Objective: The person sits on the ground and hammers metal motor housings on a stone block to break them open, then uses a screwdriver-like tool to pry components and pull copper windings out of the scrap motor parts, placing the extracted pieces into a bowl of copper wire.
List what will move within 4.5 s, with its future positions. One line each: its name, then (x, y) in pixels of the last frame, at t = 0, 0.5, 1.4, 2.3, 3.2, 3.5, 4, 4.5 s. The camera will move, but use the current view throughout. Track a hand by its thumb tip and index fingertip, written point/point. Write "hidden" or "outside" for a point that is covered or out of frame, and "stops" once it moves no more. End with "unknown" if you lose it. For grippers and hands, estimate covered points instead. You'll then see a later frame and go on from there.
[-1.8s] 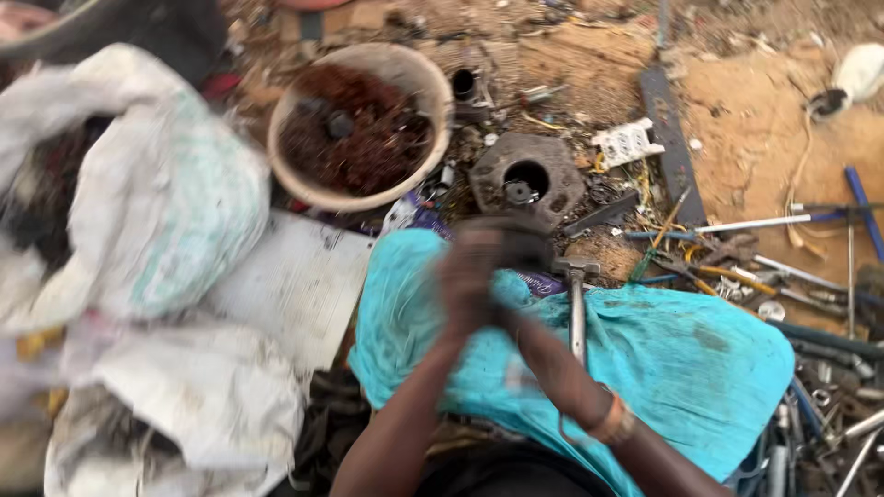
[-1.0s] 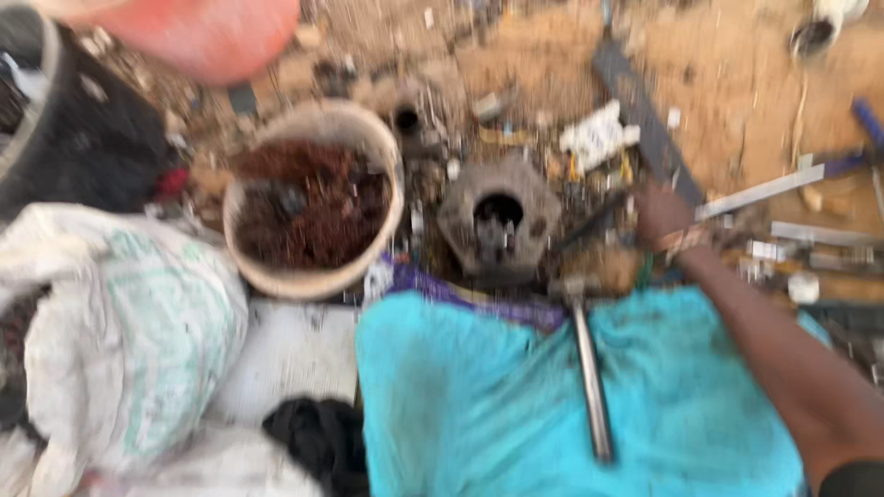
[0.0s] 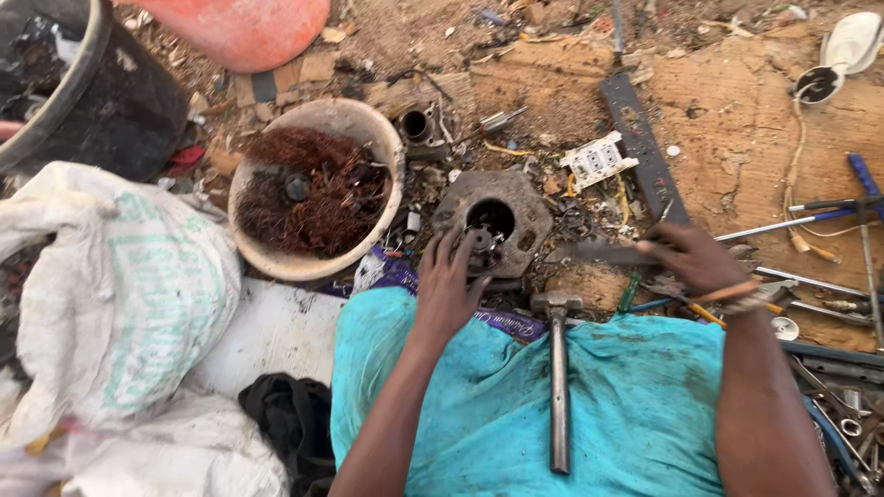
flat steel chisel: (613, 254) (546, 240) (565, 249) (523, 248) (533, 248) (529, 244) (539, 244) (544, 241)
left hand: (486, 281)/(474, 234) (486, 268)/(487, 217) (485, 282)/(495, 234) (489, 290)/(500, 244) (538, 280)/(535, 253) (536, 273)/(535, 250) (542, 270)/(541, 256) (555, 265)/(559, 241)
right hand: (628, 246)/(634, 245) (553, 257)/(566, 251) (560, 254)/(573, 233) (515, 255)/(531, 231) (514, 249)/(531, 239) (510, 245)/(529, 232) (512, 251)/(527, 236) (369, 337)/(351, 290)

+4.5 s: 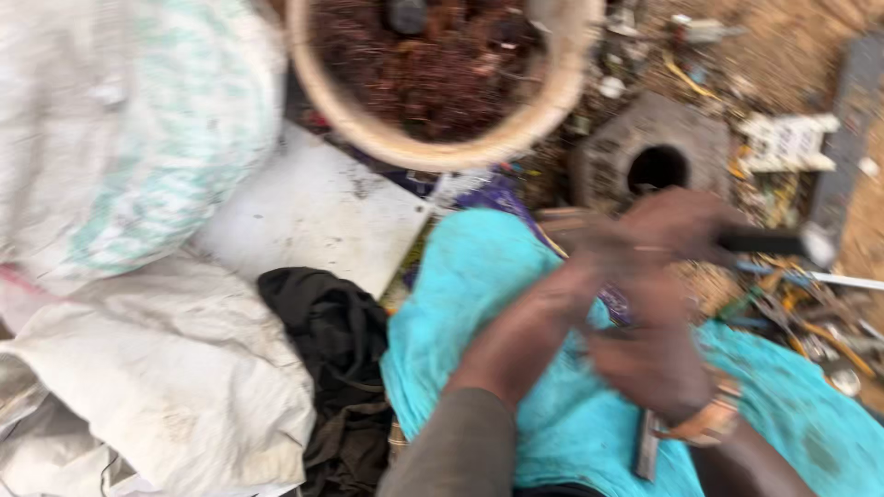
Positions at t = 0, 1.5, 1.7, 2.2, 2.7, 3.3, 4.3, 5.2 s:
flat steel chisel: (760, 242) (704, 229) (690, 224) (685, 212) (691, 215) (680, 157) (663, 183) (780, 300)
left hand: (749, 271)/(764, 243) (706, 262)/(700, 240) (704, 262)/(680, 239) (711, 249)/(676, 242) (715, 248)/(689, 245) (714, 145)/(700, 160) (689, 148)/(676, 170) (660, 264)/(721, 202)
right hand: (552, 307)/(560, 240) (704, 437)/(752, 400) (768, 392)/(861, 339) (659, 440)/(676, 394) (672, 440)/(696, 388) (693, 393)/(701, 363) (712, 252)/(709, 241) (770, 296)/(800, 286)

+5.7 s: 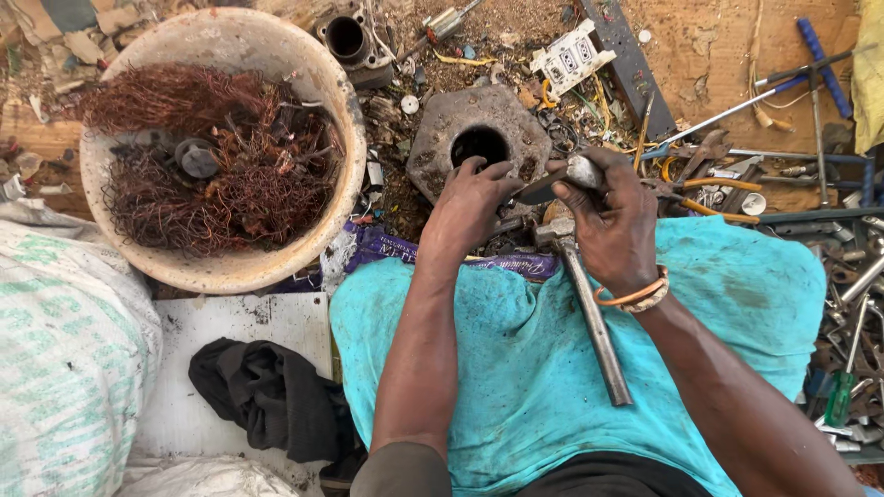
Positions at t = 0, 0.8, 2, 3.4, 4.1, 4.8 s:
metal-handled hammer: (588, 312) (588, 312) (588, 312) (588, 312) (590, 313) (712, 263)
left hand: (490, 216)/(518, 184) (493, 202)/(521, 184) (495, 204)/(521, 185) (554, 209)/(558, 189) (557, 201)/(546, 189) (569, 196)/(569, 181)
right hand: (556, 186)/(578, 158) (554, 188)/(576, 156) (566, 191)/(591, 163) (560, 213)/(589, 176) (562, 280)/(572, 258) (698, 216)/(686, 227)

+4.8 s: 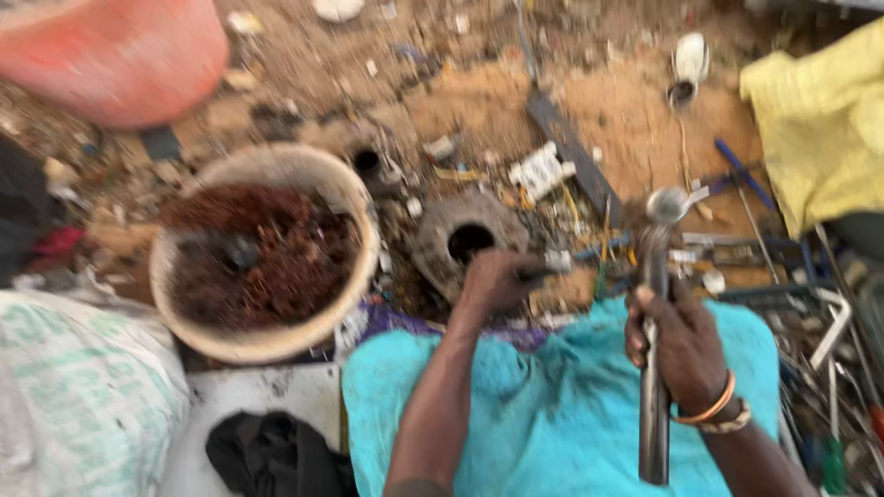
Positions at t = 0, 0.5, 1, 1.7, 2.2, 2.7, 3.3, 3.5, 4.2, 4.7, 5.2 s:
flat steel chisel: (539, 266) (540, 269) (546, 271) (540, 269) (544, 264) (480, 244) (538, 290) (565, 303) (554, 290) (586, 292) (585, 293)
metal-handled hammer: (655, 331) (640, 365) (748, 367) (660, 364) (628, 364) (593, 370) (571, 372) stops
left hand: (544, 282)/(543, 270) (544, 282)/(538, 269) (548, 283)/(554, 261) (541, 287)/(548, 265) (539, 286)/(549, 262) (520, 254)/(516, 259) (556, 307)/(554, 288) (565, 329)/(560, 295) (493, 308)/(494, 267) (413, 263)/(401, 243) unknown
right hand: (641, 294)/(636, 304) (632, 322)/(610, 317) (659, 352)/(661, 351) (633, 364)/(656, 373) (602, 375)/(620, 373) (550, 341)/(557, 344) (560, 341)/(583, 285) (570, 310)/(576, 287) (569, 299)/(584, 283) (609, 277)/(614, 271) (601, 265)/(609, 258)

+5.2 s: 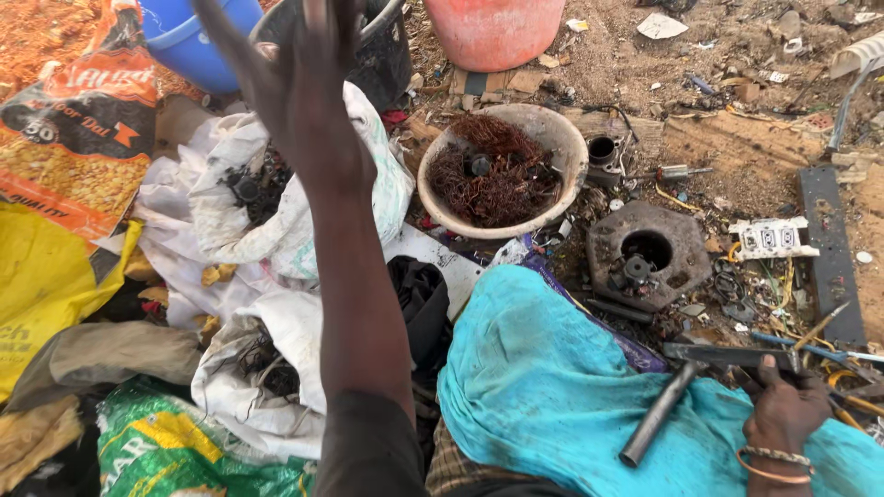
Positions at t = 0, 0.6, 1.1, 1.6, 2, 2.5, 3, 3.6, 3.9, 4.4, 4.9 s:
flat steel chisel: (732, 358) (733, 374) (711, 315) (688, 283) (687, 284) (690, 292) (700, 295) (702, 297) (693, 303) (680, 303) (678, 302)
left hand: (341, 41)/outside (642, 302)/(663, 242) (636, 305)/(661, 261) (633, 312)/(653, 265) (633, 311)/(652, 263) (659, 323)/(686, 280) (696, 317)/(694, 283) (690, 317)/(688, 295) (679, 318)/(684, 293) (677, 318)/(671, 295) (675, 320)/(670, 297)
right hand: (769, 341)/(785, 340) (780, 364)/(814, 348) (753, 324)/(783, 302) (716, 295)/(730, 270) (709, 292)/(725, 266) (708, 298)/(730, 272) (704, 304)/(732, 279) (700, 308)/(728, 282) (695, 318)/(726, 294) (742, 358)/(727, 351) (716, 342)/(699, 337)

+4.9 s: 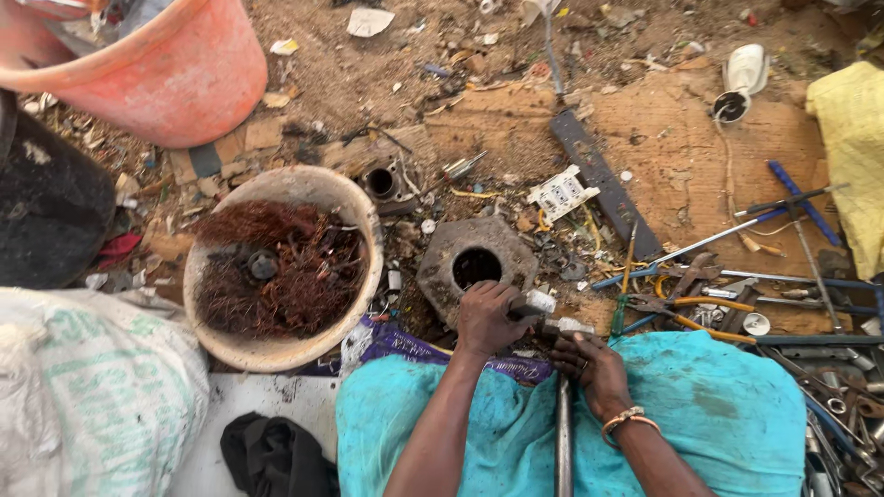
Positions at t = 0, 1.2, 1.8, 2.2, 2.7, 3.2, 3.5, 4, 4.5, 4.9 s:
flat steel chisel: (528, 304) (544, 292) (550, 289) (550, 286) (548, 296) stops
metal-handled hammer: (564, 411) (562, 385) (562, 385) (563, 391) (618, 410) (652, 412) (745, 448) (744, 455) outside (636, 409)
left hand: (534, 321)/(519, 305) (545, 306)/(531, 282) (548, 306)/(532, 287) (550, 302)/(532, 288) (543, 307)/(531, 293) (550, 308)/(532, 298) (547, 313)/(533, 297) (547, 314)/(530, 301) (542, 318)/(528, 305) (541, 316)/(529, 297)
right hand: (574, 323)/(559, 322) (516, 432)/(493, 426) (584, 355)/(586, 343) (543, 366)/(571, 327) (598, 366)/(604, 331) (640, 373)/(659, 354) (750, 416)/(756, 404) (777, 401)/(783, 383) (798, 410)/(799, 385) (628, 366)/(630, 357)

